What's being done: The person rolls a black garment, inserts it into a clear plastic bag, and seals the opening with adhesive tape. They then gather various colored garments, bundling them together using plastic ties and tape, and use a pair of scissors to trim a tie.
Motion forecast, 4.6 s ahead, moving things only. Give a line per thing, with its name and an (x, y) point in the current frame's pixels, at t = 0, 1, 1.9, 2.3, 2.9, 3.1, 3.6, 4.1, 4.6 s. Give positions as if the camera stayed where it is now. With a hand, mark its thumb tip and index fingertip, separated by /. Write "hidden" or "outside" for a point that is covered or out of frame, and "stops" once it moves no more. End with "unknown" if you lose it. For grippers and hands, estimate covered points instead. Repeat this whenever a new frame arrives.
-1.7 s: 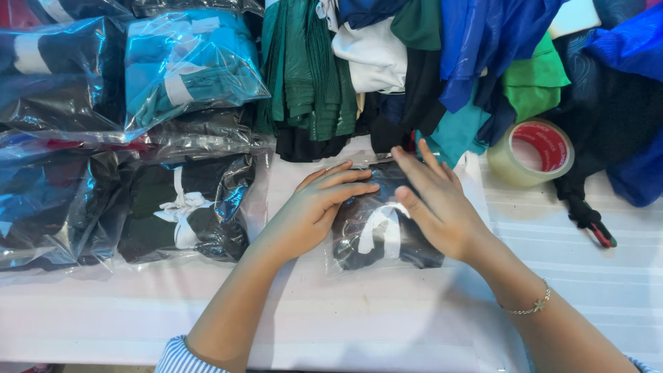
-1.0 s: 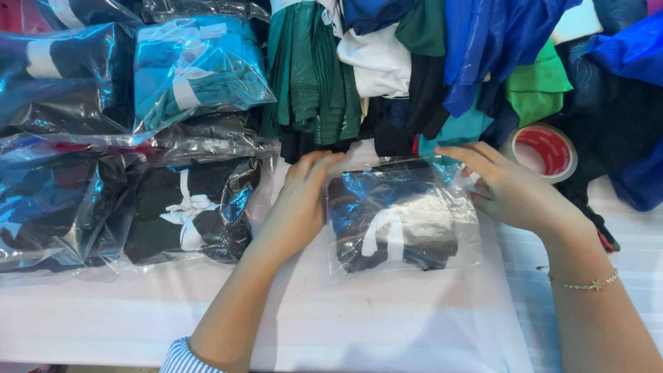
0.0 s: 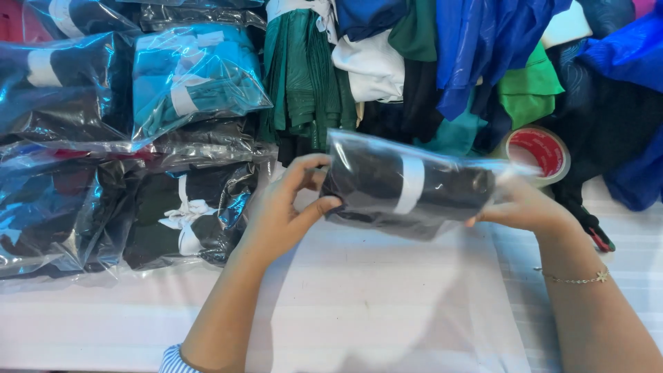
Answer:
black garment in clear plastic bag: (408, 186) (372, 194) (371, 176) (194, 195) (175, 204) stops
left hand: (336, 199)/(329, 164) (336, 197)/(322, 162) (326, 194)/(350, 178) (394, 243)/(401, 214) (394, 243)/(402, 215) (393, 243)/(402, 215) (367, 207)/(373, 207) (354, 193)/(368, 195) (354, 195)/(370, 196)
right hand: (463, 212)/(454, 207) (429, 206)/(424, 200) (419, 197)/(431, 156) (255, 234)/(265, 198) (249, 245)/(241, 192) (256, 249)/(248, 201) (353, 201)/(346, 189) (378, 195)/(373, 184) (378, 194)/(372, 184)

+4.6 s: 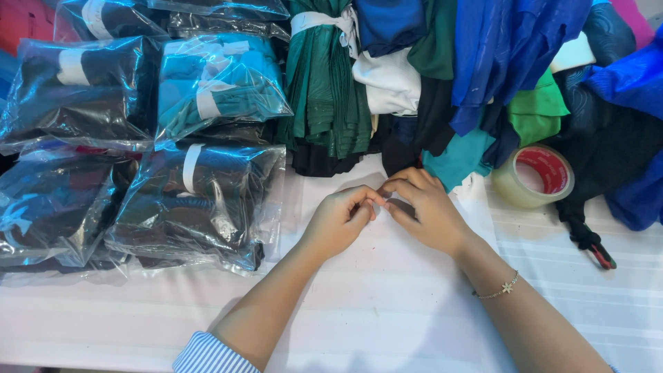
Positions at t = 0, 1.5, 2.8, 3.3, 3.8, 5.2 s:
navy fabric bundle with white tie: (388, 24) (358, 186) (366, 217) (389, 225) (401, 37) (360, 33)
left hand: (366, 204)/(382, 206) (360, 191)/(361, 167) (360, 203)/(351, 192) (382, 224)/(387, 179) (361, 193)/(374, 168) (392, 221)/(406, 225)
right hand: (389, 205)/(383, 195) (391, 321)/(372, 306) (397, 271)/(382, 236) (386, 247)/(401, 198) (392, 39)/outside (463, 171)/(461, 167)

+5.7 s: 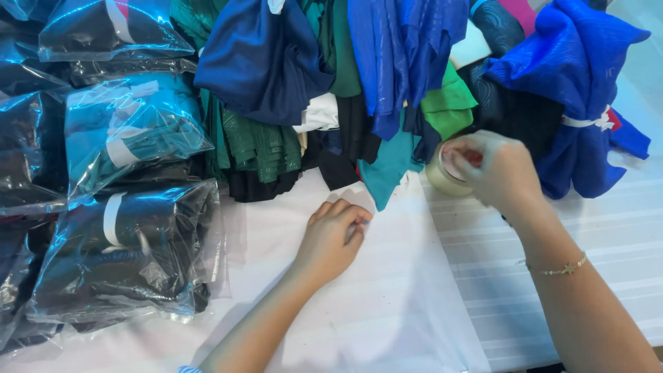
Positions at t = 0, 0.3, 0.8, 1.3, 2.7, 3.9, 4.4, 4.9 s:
black fabric bundle with blue tie: (497, 23) (497, 23) (514, 4) (340, 238) (378, 248) stops
royal blue bundle with thin white tie: (578, 98) (588, 89) (614, 71) (590, 94) stops
left hand: (359, 228)/(368, 221) (380, 229)/(388, 226) (377, 225)/(387, 227) (310, 214)/(333, 199) (384, 249)/(381, 222) (380, 246)/(379, 226) stops
right hand: (455, 153)/(451, 146) (499, 56)/(503, 48) (546, 15)/(553, 32) (354, 292)/(358, 285) (474, 140)/(483, 130) (484, 121)/(492, 92) (399, 138)/(419, 103) (392, 156)/(405, 125)

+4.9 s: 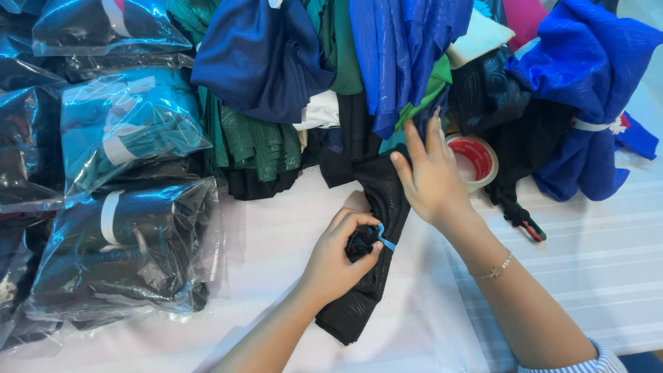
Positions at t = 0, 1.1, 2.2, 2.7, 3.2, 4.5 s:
black fabric bundle with blue tie: (373, 245) (357, 238) (323, 229) stops
black fabric bundle with white knot: (531, 140) (596, 101) (524, 140) stops
royal blue bundle with light blue tie: (436, 39) (436, 39) (436, 39) (502, 7) (505, 23) (460, 53)
royal blue bundle with wide white tie: (379, 59) (379, 59) (379, 59) (379, 59) (379, 59) (283, 37)
left hand: (376, 244)/(376, 225) (335, 220)/(344, 220) (278, 200)/(293, 203) (281, 199)/(295, 201) (283, 198)/(296, 200) (288, 197)/(299, 200)
right hand: (393, 154)/(407, 122) (573, 137)/(620, 120) (393, 135)/(376, 121) (507, 53)/(527, 22) (456, 66)/(479, 34) (307, 96)/(265, 68)

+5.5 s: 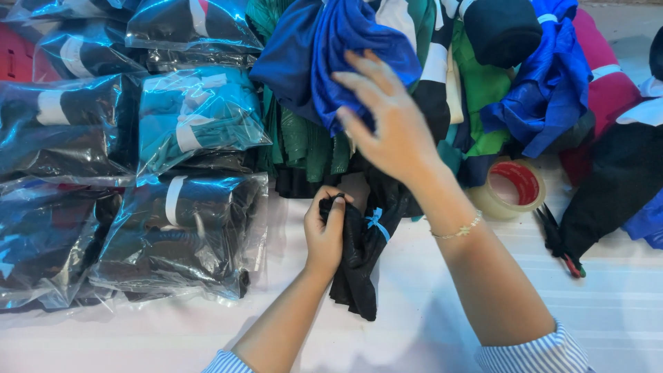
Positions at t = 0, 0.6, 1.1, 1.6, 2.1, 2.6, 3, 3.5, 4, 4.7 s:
royal blue bundle with wide white tie: (363, 52) (376, 74) (376, 74) (376, 74) (457, 70) (593, 37) (574, 67) (561, 74) (560, 101) (560, 101)
dark green bundle with white band: (420, 26) (420, 26) (420, 26) (420, 26) (420, 26) (420, 26) (420, 26) (420, 26) (416, 57) (428, 73)
black bundle with wide white band: (433, 88) (430, 128) (475, 106) (467, 113) stops
right hand: (349, 110)/(345, 73) (420, 100)/(430, 98) (497, 98)/(503, 81) (374, 133)/(382, 93) (496, 82)/(493, 47) (608, 45)/(601, 15) (567, 81)/(570, 73) (506, 118)/(562, 89) (440, 111)/(438, 84) (453, 124)/(445, 103)

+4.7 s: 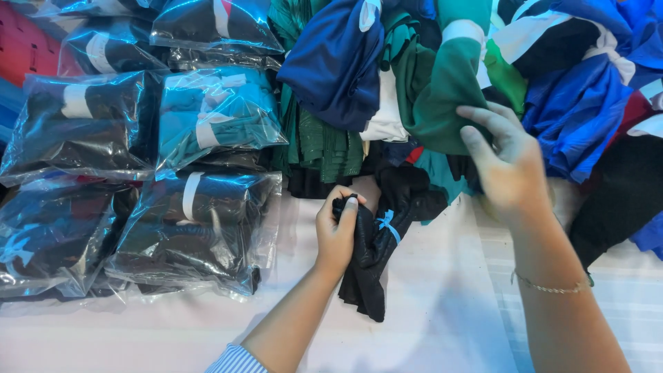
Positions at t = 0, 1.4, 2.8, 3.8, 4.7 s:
navy fabric bundle with white tie: (334, 60) (334, 60) (349, 54) (359, 79) (469, 102)
dark green bundle with white band: (451, 78) (463, 256) stops
left hand: (349, 199)/(362, 204) (320, 194)/(326, 189) (322, 193)/(327, 190) (324, 192)/(329, 191) (327, 191)/(331, 191)
right hand: (469, 130)/(461, 108) (418, 132)/(404, 102) (417, 98)/(408, 65) (410, 77)/(377, 22) (456, 147)/(501, 100)

